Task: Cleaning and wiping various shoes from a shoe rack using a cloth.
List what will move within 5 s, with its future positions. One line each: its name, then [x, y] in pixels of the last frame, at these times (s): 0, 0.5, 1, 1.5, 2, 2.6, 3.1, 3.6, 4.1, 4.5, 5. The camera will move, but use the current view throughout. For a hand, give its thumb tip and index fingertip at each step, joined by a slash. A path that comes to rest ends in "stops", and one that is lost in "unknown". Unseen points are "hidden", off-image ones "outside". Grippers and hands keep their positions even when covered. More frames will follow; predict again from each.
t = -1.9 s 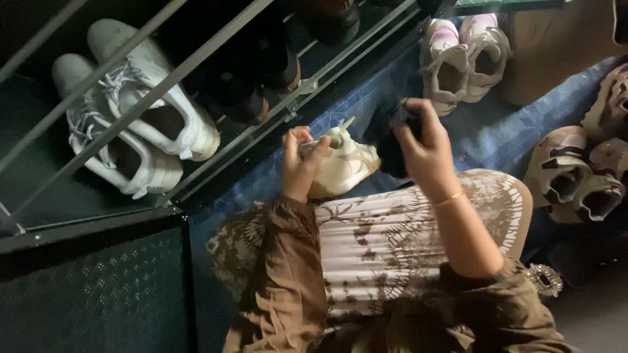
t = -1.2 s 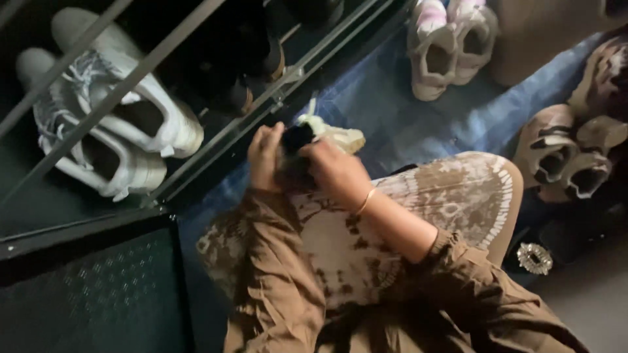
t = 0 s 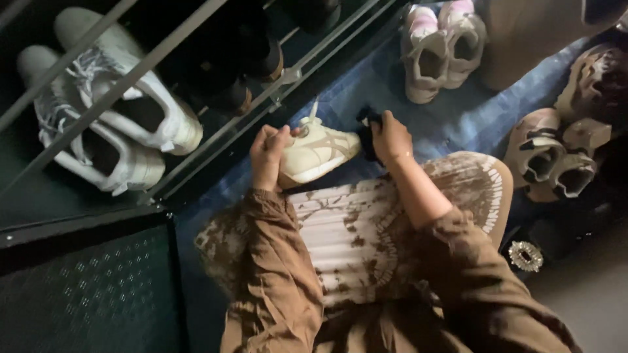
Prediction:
cream sneaker with tan stripes: [317, 153] [314, 151] [338, 127] [343, 132] [339, 140] [346, 132] [349, 134] [347, 137] [381, 77] [395, 93] [398, 125]
black cloth: [369, 134] [357, 133] [390, 127] [387, 111] [346, 114] [280, 142] [301, 151] [287, 143] [392, 95] [419, 136] [422, 61]
left hand: [286, 130]/[280, 141] [284, 126]/[281, 140] [347, 147]/[333, 156] [339, 169]/[334, 165] [340, 172]/[331, 169] [281, 130]/[279, 126] [294, 131]/[290, 129] [298, 143]/[285, 137] [387, 119]/[407, 82] [402, 168]/[429, 141] [413, 68]/[447, 33]
right hand: [371, 124]/[381, 125] [357, 120]/[363, 116] [399, 104]/[403, 100] [386, 102]/[392, 91] [349, 126]/[345, 113] [340, 150]/[338, 150] [326, 159]/[325, 161] [337, 148]/[336, 153] [400, 131]/[384, 124] [417, 139]/[404, 121] [427, 122]/[406, 108]

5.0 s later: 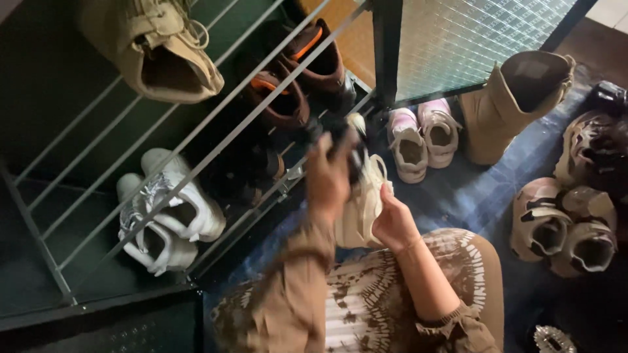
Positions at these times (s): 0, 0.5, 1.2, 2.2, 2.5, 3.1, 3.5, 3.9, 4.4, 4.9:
cream sneaker with tan stripes: [363, 191] [361, 181] [349, 183] [352, 200] [350, 204] [362, 163] [378, 169] [349, 172] [359, 173] [367, 187]
black cloth: [345, 149] [344, 176] [313, 138] [300, 142] [294, 138] [358, 199] [357, 172] [343, 198] [338, 216] [312, 222]
left hand: [344, 154]/[352, 130] [348, 186]/[347, 160] [314, 149]/[312, 124] [325, 147]/[329, 147] [315, 150]/[318, 135] [363, 207]/[367, 191] [352, 183]/[349, 162] [347, 202]/[340, 185] [339, 210]/[335, 206] [306, 214]/[300, 212]
right hand: [384, 185]/[367, 177] [387, 179]/[365, 170] [370, 191]/[352, 189] [363, 200]/[350, 203] [362, 204]/[348, 203] [386, 189]/[372, 182] [397, 181]/[374, 175] [376, 186]/[359, 181] [365, 189]/[355, 190] [355, 235]/[359, 223]

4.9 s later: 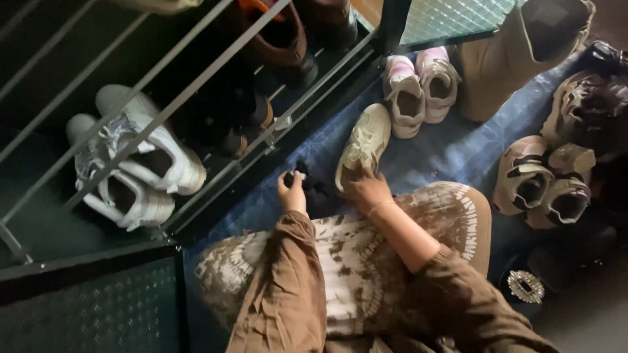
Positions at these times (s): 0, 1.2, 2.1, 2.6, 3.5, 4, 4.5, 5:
cream sneaker with tan stripes: [364, 147] [374, 126] [386, 128] [347, 179] [349, 172] [344, 166] [337, 142] [364, 146]
black cloth: [302, 180] [353, 188] [352, 172] [297, 169] [297, 179] [320, 130] [347, 184] [346, 185]
left hand: [297, 171]/[291, 169] [349, 177]/[354, 179] [360, 182]/[357, 176] [287, 157]/[284, 152] [284, 168]/[287, 166] [325, 130]/[319, 120] [350, 182]/[333, 165] [351, 183]/[342, 177]
right hand: [347, 196]/[352, 184] [397, 124]/[389, 129] [414, 126]/[399, 121] [350, 215]/[349, 213] [361, 178]/[353, 186] [353, 185]/[344, 183] [367, 174]/[356, 174] [384, 175]/[373, 177]

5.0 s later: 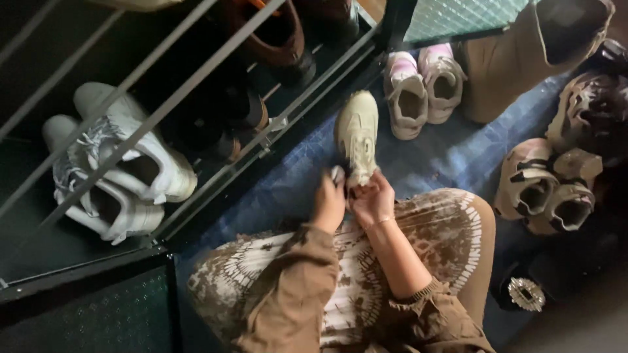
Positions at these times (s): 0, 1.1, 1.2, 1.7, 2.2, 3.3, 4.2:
cream sneaker with tan stripes: [357, 139] [331, 161] [331, 161] [333, 163] [339, 152] [322, 169] [316, 155]
black cloth: [337, 178] [373, 162] [399, 147] [394, 153] [373, 137] [365, 142] [323, 163]
left hand: [342, 177]/[332, 170] [360, 163]/[372, 164] [335, 171]/[344, 169] [326, 167]/[334, 165] [322, 155]/[334, 151] [350, 187]/[345, 195] [361, 186]/[351, 199]
right hand: [376, 171]/[365, 172] [380, 154]/[374, 153] [403, 146]/[402, 139] [406, 140]/[395, 140] [370, 147]/[377, 127] [365, 150]/[369, 134] [330, 186]/[324, 154]

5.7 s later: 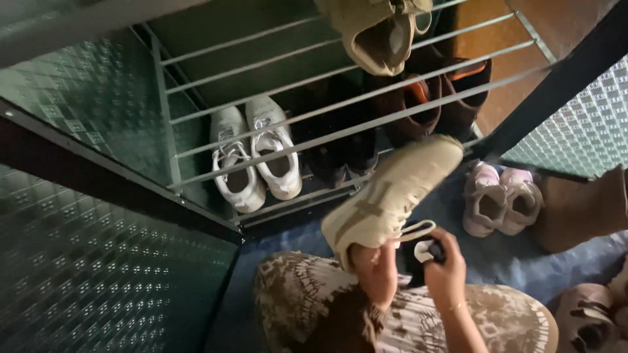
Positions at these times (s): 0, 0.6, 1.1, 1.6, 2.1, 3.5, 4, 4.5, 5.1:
cream sneaker with tan stripes: [389, 201] [333, 148] [243, 65] [223, 80] [258, 79] stops
black cloth: [420, 257] [375, 263] [297, 119] [267, 93] [393, 158] outside [505, 348] [516, 329] outside
left hand: [397, 242]/[398, 233] [281, 219]/[298, 190] [227, 92]/[230, 81] [250, 157]/[202, 119] [281, 165]/[253, 128] [553, 323]/[589, 291] [559, 311]/[603, 285] [554, 312]/[597, 281] [554, 322]/[583, 284]
right hand: [427, 253]/[430, 233] [344, 269]/[365, 215] [278, 133]/[287, 112] [269, 103]/[283, 74] [384, 161]/[395, 124] outside [509, 313]/[544, 301] [514, 315]/[557, 310] outside

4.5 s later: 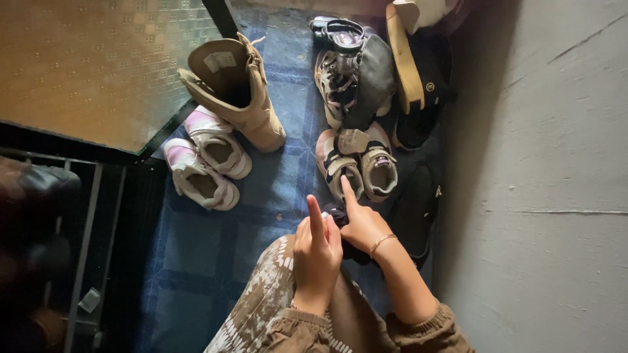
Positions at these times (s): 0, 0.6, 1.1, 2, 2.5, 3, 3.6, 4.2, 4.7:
black cloth: [343, 230] [424, 52] [441, 28] [195, 275] [191, 349] [244, 216] [214, 270] [211, 221] [192, 245]
cream sneaker with tan stripes: [424, 12] [426, 8] [422, 18] [90, 344] outside [195, 301] [211, 275] [201, 290] [158, 347]
left hand: [331, 220]/[306, 197] [337, 231]/[308, 202] [341, 226]/[322, 201] [129, 342]/[117, 328] [154, 349]/[155, 333] [205, 307]/[211, 292] [217, 276]/[221, 270] [212, 282]/[220, 273] [205, 316]/[212, 299]
right hand: [332, 225]/[348, 175] [425, 35]/[453, 7] [437, 2]/[455, 4] [175, 265]/[179, 238] [203, 338]/[172, 327] [235, 199]/[231, 197] [221, 260]/[205, 262] [211, 213]/[202, 206] [199, 237]/[179, 236]

